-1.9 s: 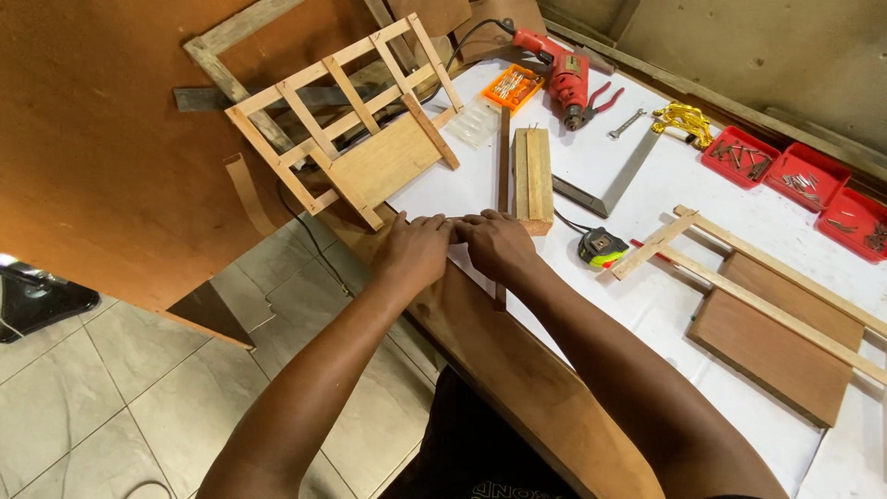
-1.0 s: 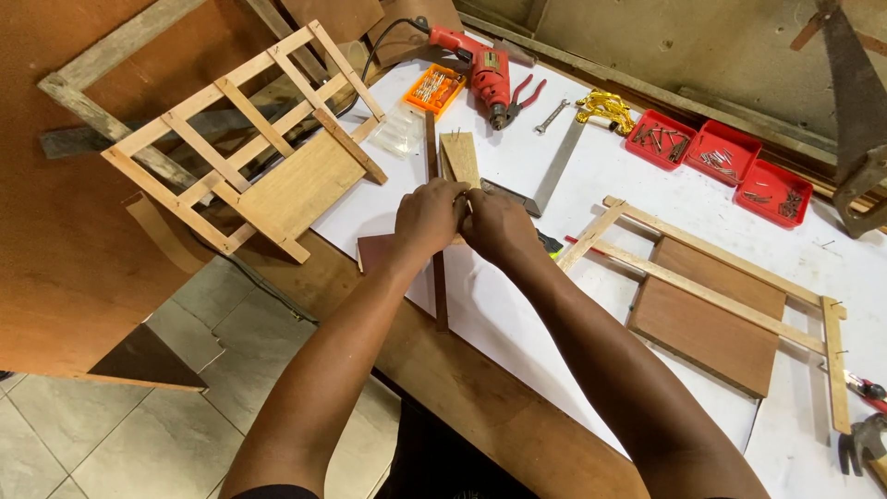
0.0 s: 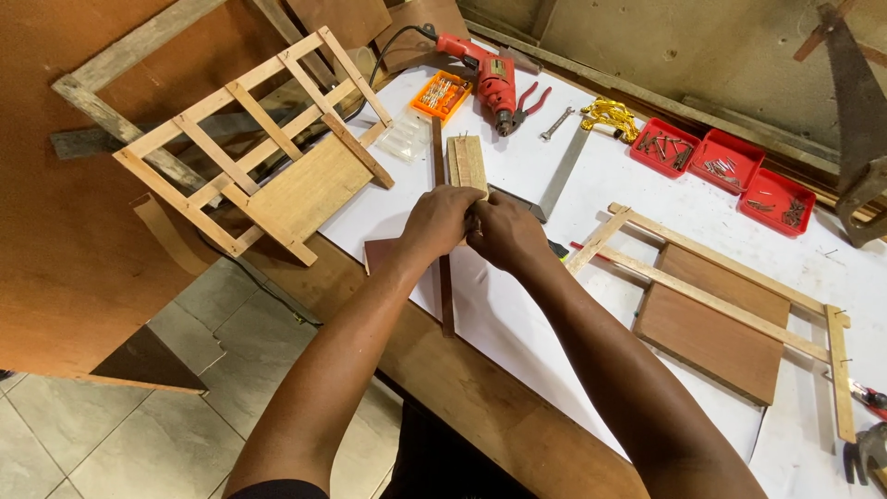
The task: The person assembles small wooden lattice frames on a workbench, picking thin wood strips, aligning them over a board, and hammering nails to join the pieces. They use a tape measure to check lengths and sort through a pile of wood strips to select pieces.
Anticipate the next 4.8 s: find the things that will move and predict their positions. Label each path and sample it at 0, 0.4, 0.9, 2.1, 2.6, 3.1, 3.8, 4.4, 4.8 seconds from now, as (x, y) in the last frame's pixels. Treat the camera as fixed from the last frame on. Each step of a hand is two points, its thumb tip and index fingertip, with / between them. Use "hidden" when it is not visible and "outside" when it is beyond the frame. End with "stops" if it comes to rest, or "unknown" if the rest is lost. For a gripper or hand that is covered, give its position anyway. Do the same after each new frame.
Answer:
short light wood strip: (464, 173) (464, 180) (464, 180) (460, 187) (459, 190) (458, 178) (459, 185) (457, 203) (460, 189)
folded dark red sandpaper: (385, 255) (409, 262) (405, 240) (457, 159) (455, 156) (466, 213) (454, 159) (453, 170) (465, 214)
left hand: (471, 218)/(478, 191) (424, 230)/(430, 195) (399, 260)/(402, 240) (444, 166)/(450, 154) (437, 162)/(444, 157) (440, 221)/(452, 203) (435, 174)/(441, 170) (435, 183)/(447, 167) (440, 224)/(447, 209)
right hand: (472, 230)/(478, 221) (428, 249)/(425, 223) (420, 247)/(417, 241) (454, 171)/(451, 151) (454, 164)/(450, 147) (482, 213)/(462, 213) (455, 175)/(452, 161) (451, 184)/(450, 170) (472, 215)/(461, 212)

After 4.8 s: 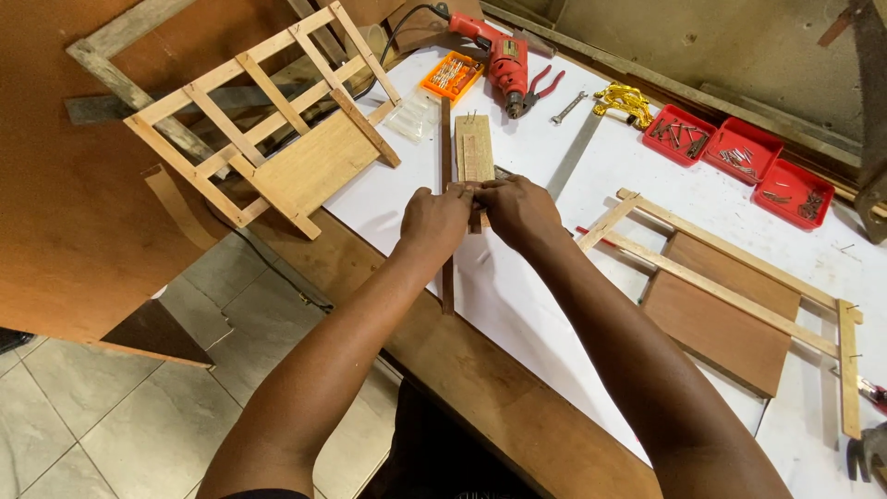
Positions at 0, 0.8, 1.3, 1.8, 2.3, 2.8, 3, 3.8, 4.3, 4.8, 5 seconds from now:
short light wood strip: (473, 177) (474, 194) (473, 220) (478, 190) (481, 214) (483, 191) (476, 168) (471, 159) (494, 151) (489, 167) (479, 155)
folded dark red sandpaper: (477, 201) (472, 143) (462, 167) (406, 216) (376, 222) (427, 223) stops
left hand: (450, 213)/(458, 198) (450, 157)/(458, 144) (442, 178)/(450, 160) (392, 220)/(397, 201) (446, 210)/(444, 188) (470, 183)/(454, 142) (474, 164)/(446, 133) (420, 173)/(420, 123) (457, 174)/(460, 155) (468, 174)/(461, 161) (481, 182)/(481, 137)
right hand: (483, 205)/(472, 202) (473, 152)/(468, 139) (470, 178)/(464, 153) (425, 215)/(408, 213) (469, 206)/(474, 194) (480, 177)/(480, 160) (482, 164)/(482, 151) (511, 165)/(502, 166) (466, 194)/(472, 147) (516, 166)/(520, 156) (512, 161)/(509, 167)

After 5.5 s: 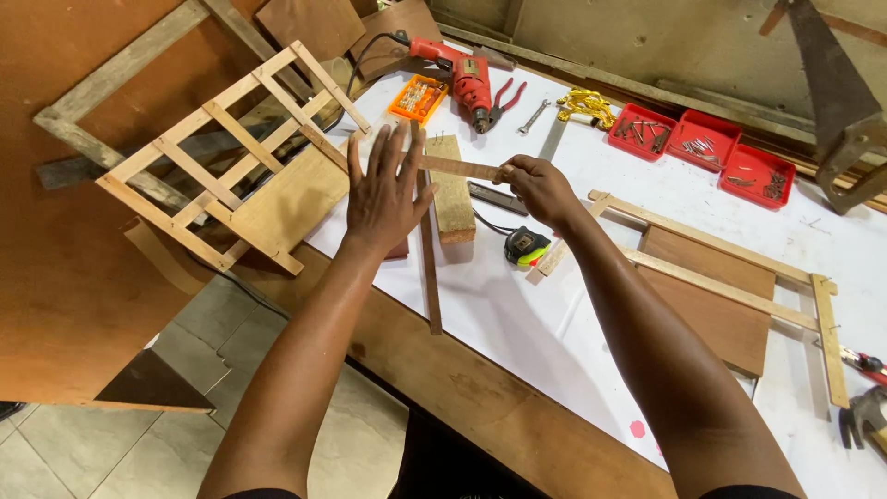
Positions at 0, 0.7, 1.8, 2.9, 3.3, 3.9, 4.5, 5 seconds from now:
short light wood strip: (450, 166) (669, 221) (681, 272) (676, 270) (681, 272) (703, 261) (701, 287) (701, 287)
black and neon tape measure: (525, 247) (525, 247) (525, 247) (525, 247) (525, 247) (525, 247) (526, 246) (566, 202)
left hand: (432, 181)/(412, 129) (644, 221)/(651, 200) (703, 256)/(707, 218) (700, 260)/(701, 220) (703, 261)/(708, 222) (652, 261)/(662, 233) (514, 267)/(529, 228) (571, 220)/(575, 190)
right hand: (506, 164)/(495, 173) (713, 240)/(714, 225) (679, 310)/(693, 299) (673, 307)/(693, 290) (682, 302)/(707, 287) (658, 270)/(675, 246) (543, 249)/(543, 239) (592, 202)/(584, 195)

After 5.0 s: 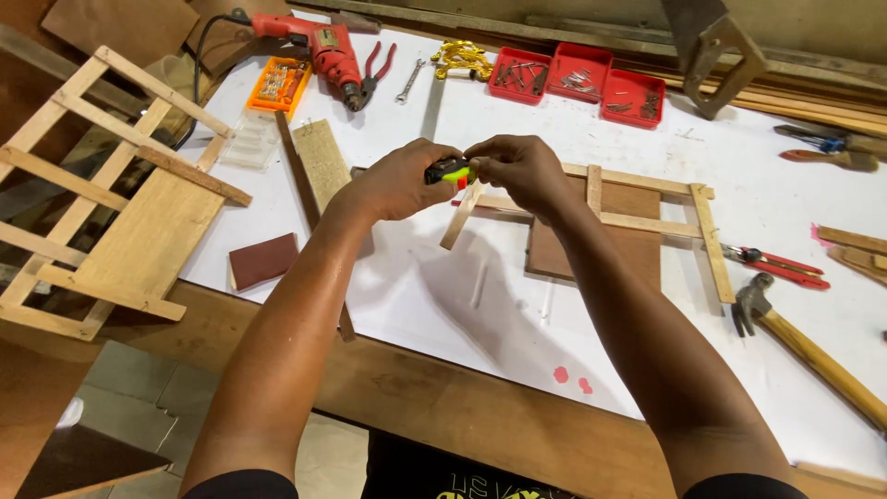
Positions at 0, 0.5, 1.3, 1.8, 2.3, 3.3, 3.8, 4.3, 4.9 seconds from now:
black and neon tape measure: (448, 171) (626, 191) (580, 191) (680, 168) (611, 149) (655, 155) (503, 154) (410, 204) (392, 202)
left hand: (454, 189)/(455, 156) (636, 205)/(613, 192) (589, 195)/(564, 186) (686, 180)/(661, 167) (618, 156)/(599, 151) (657, 169)/(633, 153) (503, 185)/(502, 138) (408, 232)/(402, 190) (520, 195)/(521, 159)
right hand: (474, 163)/(467, 157) (688, 201)/(679, 194) (720, 214)/(714, 208) (694, 174)/(691, 164) (723, 169)/(724, 158) (685, 164)/(687, 151) (513, 150)/(507, 140) (415, 205)/(410, 196) (530, 183)/(524, 170)

